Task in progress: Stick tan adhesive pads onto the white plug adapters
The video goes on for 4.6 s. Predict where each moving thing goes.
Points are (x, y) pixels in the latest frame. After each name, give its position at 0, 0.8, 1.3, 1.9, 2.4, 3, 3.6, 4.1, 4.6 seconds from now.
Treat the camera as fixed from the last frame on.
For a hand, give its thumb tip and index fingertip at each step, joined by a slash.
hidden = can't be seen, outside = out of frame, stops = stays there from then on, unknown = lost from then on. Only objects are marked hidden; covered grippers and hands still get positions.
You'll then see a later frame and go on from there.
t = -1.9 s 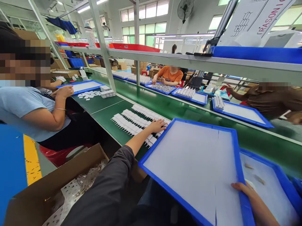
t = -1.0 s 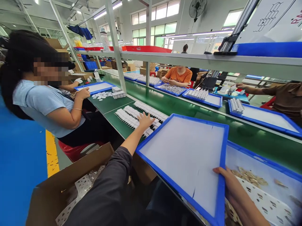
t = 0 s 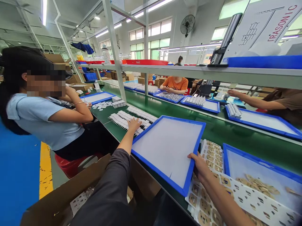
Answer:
blue tray with plain white liner: (170, 146) (158, 136) (156, 142) (166, 152) (159, 150) (156, 148) (174, 157) stops
partly used strip of tan adhesive pads: (252, 200) (252, 200) (252, 200) (252, 200) (252, 200) (252, 200) (244, 199) (236, 187) (198, 157)
left hand: (141, 121)/(138, 119) (126, 124)/(122, 123) (126, 127)/(121, 124) (134, 136)/(134, 130) (137, 139)/(139, 130) (136, 138)/(136, 128) (213, 183)/(215, 170) (220, 178)/(215, 167) (193, 148)/(191, 139)
right hand: (188, 156)/(187, 149) (170, 147)/(171, 141) (170, 155)/(176, 148) (179, 211)/(167, 189) unknown

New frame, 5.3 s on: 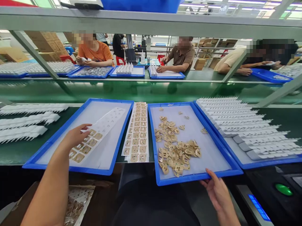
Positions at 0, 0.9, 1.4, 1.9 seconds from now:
blue tray of tan paper scraps: (186, 139) outside outside outside
partly used strip of tan adhesive pads: (98, 133) (103, 128) (107, 125) (107, 125)
left hand: (91, 131)/(92, 126) outside/(9, 223) unknown

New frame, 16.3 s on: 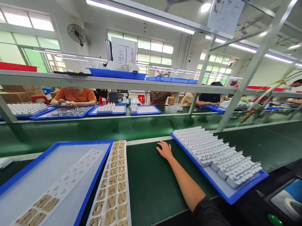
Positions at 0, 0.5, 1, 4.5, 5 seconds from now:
blue tray of white plug adapters: (215, 158) (215, 158) (215, 158) (173, 164) (174, 163)

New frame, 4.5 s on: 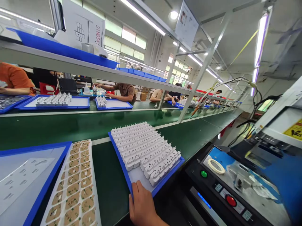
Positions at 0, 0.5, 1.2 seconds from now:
right hand: (133, 195)/(130, 189) (132, 191)/(131, 187) (133, 165)/(130, 158)

